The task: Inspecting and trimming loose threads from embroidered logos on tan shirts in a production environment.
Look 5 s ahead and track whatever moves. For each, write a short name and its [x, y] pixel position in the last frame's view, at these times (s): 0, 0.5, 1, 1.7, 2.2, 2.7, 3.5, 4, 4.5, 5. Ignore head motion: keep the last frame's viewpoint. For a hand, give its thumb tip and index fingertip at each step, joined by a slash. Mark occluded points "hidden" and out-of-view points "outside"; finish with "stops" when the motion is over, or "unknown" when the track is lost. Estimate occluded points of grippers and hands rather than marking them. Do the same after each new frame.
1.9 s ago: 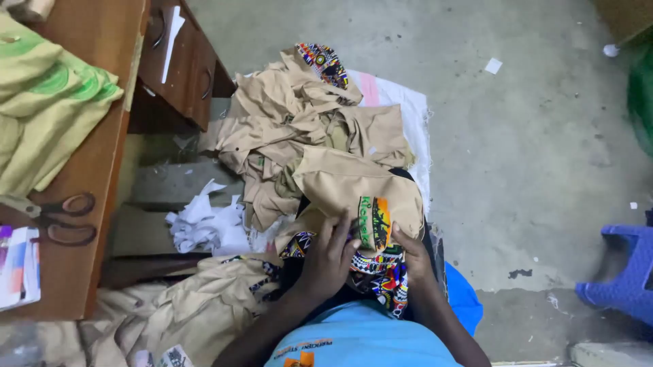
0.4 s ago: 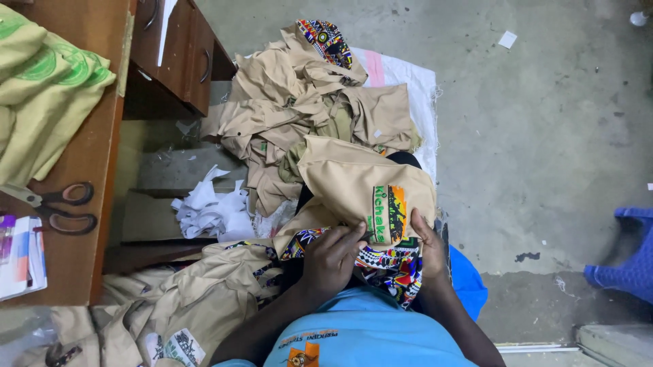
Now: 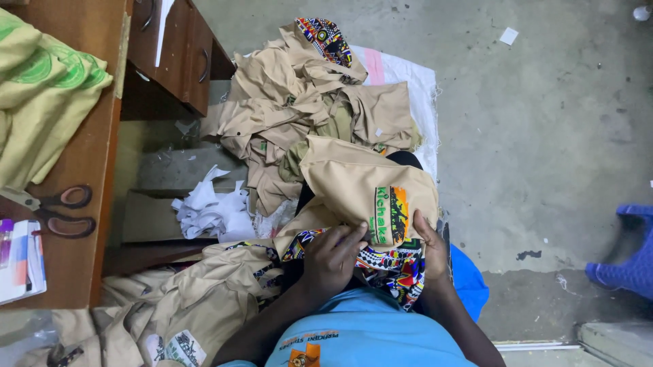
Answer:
tan garment with colorful patterned trim: [367, 202] [361, 208] [367, 229] [344, 188] [334, 176] [338, 165] [418, 283] stops
olive shirt with green embroidered logos: [293, 163] [293, 163] [293, 163] [319, 133] [318, 130] [319, 86] [369, 213] [369, 205] [367, 210] [361, 197]
small purple thread snips: [362, 240] [342, 246] [345, 267] hidden hidden hidden [374, 254] [373, 213] [345, 218] [347, 234]
left hand: [364, 243]/[366, 226] [358, 250]/[351, 219] [343, 272]/[342, 267] [324, 147]/[317, 133] [322, 141]/[323, 146] [322, 101]/[327, 99] [380, 255]/[391, 240] [373, 219]/[378, 198] [359, 212]/[363, 199] [354, 237]/[349, 230]
right hand: [401, 200]/[401, 195] [407, 248]/[412, 225] [415, 233]/[449, 230] [344, 202]/[347, 181] [341, 178]/[342, 172] [370, 133]/[357, 142] [418, 239]/[406, 226] [384, 236]/[382, 209] [418, 240]/[406, 216] [384, 250]/[381, 236]

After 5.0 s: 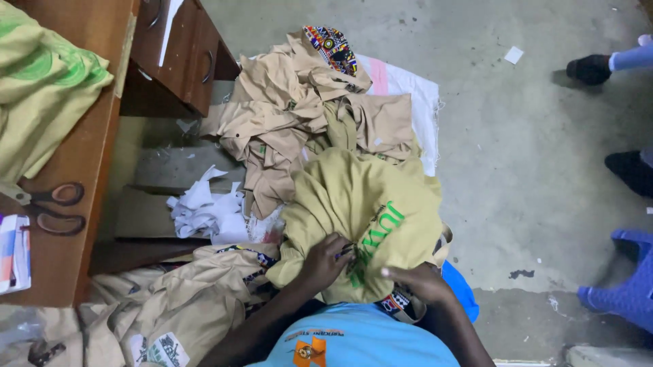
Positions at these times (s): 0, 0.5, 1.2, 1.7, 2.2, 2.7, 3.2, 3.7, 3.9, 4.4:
olive shirt with green embroidered logos: [359, 219] [357, 228] [362, 230] [367, 231] [365, 230] [365, 230] [363, 229] [367, 228] stops
small purple thread snips: [345, 252] [362, 281] [379, 256] [386, 258] [385, 257] [378, 253] [368, 256] [374, 260] [383, 262] [378, 261]
left hand: [352, 255]/[347, 248] [381, 294]/[375, 286] [376, 265]/[380, 242] [385, 264]/[389, 245] [384, 264]/[388, 243] [377, 260]/[378, 240] [377, 260]/[375, 238] [375, 265]/[378, 241] [383, 269]/[386, 247] [374, 269]/[381, 248]
right hand: [382, 270]/[379, 254] [418, 238]/[394, 224] [396, 263]/[399, 234] [394, 262]/[405, 233] [391, 261]/[402, 235] [389, 264]/[400, 236] [385, 284]/[382, 265] [401, 259]/[398, 240] [400, 256]/[397, 227] [402, 258]/[399, 228]

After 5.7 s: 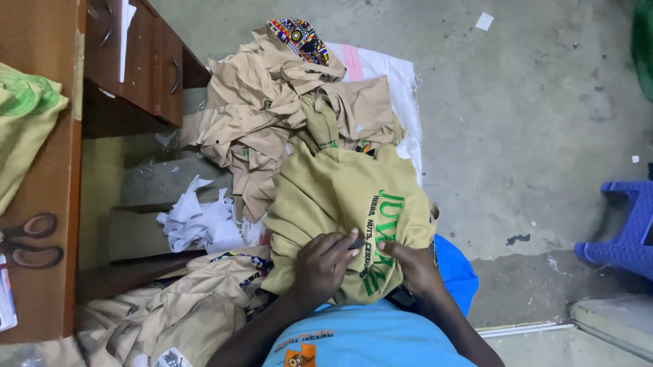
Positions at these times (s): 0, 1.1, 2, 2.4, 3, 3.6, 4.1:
small purple thread snips: [355, 244] [365, 248] [360, 245] [348, 251] [353, 254] [336, 228] [351, 235]
left hand: [353, 249]/[355, 230] [357, 253]/[366, 239] [357, 251]/[359, 233] [360, 251]/[353, 224] [352, 257]/[369, 233] [350, 233]/[336, 196] [351, 243]/[354, 220]
right hand: [376, 243]/[377, 214] [381, 225]/[378, 208] [374, 231]/[372, 207] [384, 251]/[380, 218] [390, 249]/[361, 223] [380, 206]/[385, 184] [390, 207]/[393, 183]

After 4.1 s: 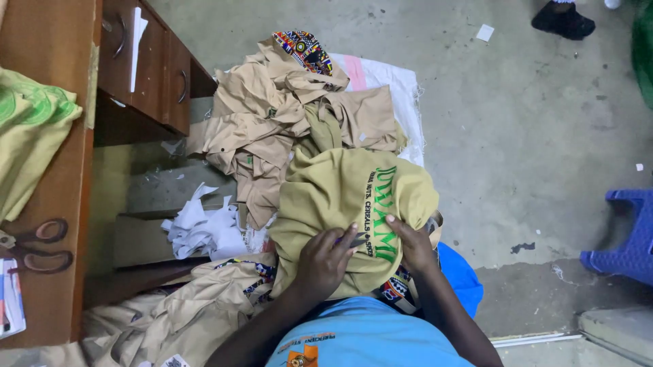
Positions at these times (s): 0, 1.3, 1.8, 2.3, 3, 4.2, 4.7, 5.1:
right hand: [394, 215]/[397, 191] [393, 220]/[386, 203] [390, 222]/[381, 207] [393, 223]/[385, 209] [398, 216]/[382, 206] [395, 217]/[381, 206] [395, 217]/[380, 207] [406, 222]/[395, 214]

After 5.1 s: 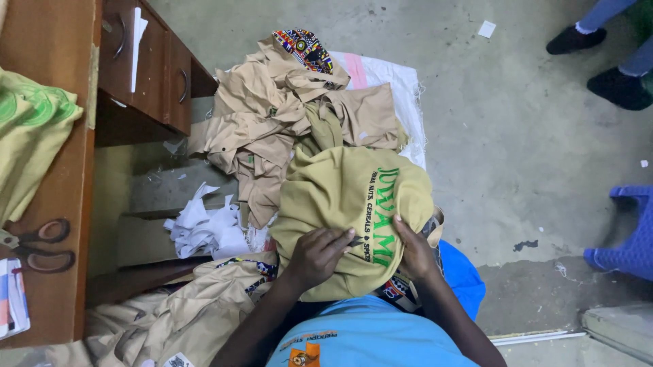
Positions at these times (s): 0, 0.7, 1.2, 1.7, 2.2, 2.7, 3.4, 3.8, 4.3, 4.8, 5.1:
small purple thread snips: [355, 242] [361, 244] [362, 244] [360, 244] [360, 244] [360, 242] [360, 258] [330, 282] [340, 241] [356, 250] [356, 249]
left hand: [349, 247]/[356, 232] [361, 249]/[363, 230] [361, 248]/[365, 229] [359, 248]/[363, 230] [359, 247]/[364, 230] [360, 247]/[363, 231] [372, 267]/[370, 237] [332, 295]/[355, 290] [349, 246]/[346, 213] [357, 256]/[358, 235] [358, 254]/[361, 236]
right hand: [406, 219]/[395, 212] [384, 225]/[386, 202] [389, 225]/[389, 204] [386, 227]/[387, 203] [384, 227]/[387, 202] [384, 229]/[386, 206] [389, 229]/[379, 216] [388, 223]/[379, 199] [396, 222]/[377, 214] [390, 232]/[375, 212] [394, 228]/[379, 211]

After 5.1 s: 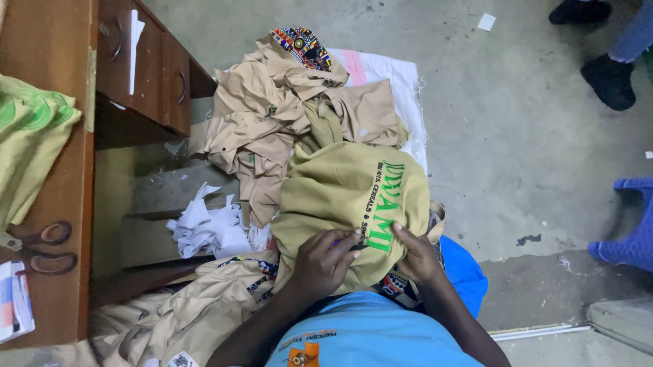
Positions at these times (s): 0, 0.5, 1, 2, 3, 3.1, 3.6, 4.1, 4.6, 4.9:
olive shirt with green embroidered logos: [352, 212] [350, 211] [349, 191] [355, 215] [350, 231] [350, 230] [340, 229] [336, 229] [344, 228] [343, 227]
small purple thread snips: [355, 246] [320, 225] [323, 221] [330, 213] [341, 185] [337, 214] [331, 261] [355, 268] [358, 264] [360, 262]
left hand: [357, 251]/[360, 232] [329, 217]/[333, 197] [303, 243]/[293, 228] [356, 226]/[358, 202] [350, 190]/[348, 174] [349, 204]/[348, 201] [357, 261]/[346, 267] [371, 263]/[367, 271] [313, 255]/[317, 218] [359, 273]/[358, 255]
right hand: [394, 224]/[379, 207] [357, 270]/[355, 247] [395, 200]/[398, 202] [425, 193]/[393, 204] [379, 233]/[367, 227] [381, 237]/[374, 231] [375, 238]/[370, 248] [375, 238]/[372, 247] [382, 238]/[369, 228] [389, 238]/[376, 231]

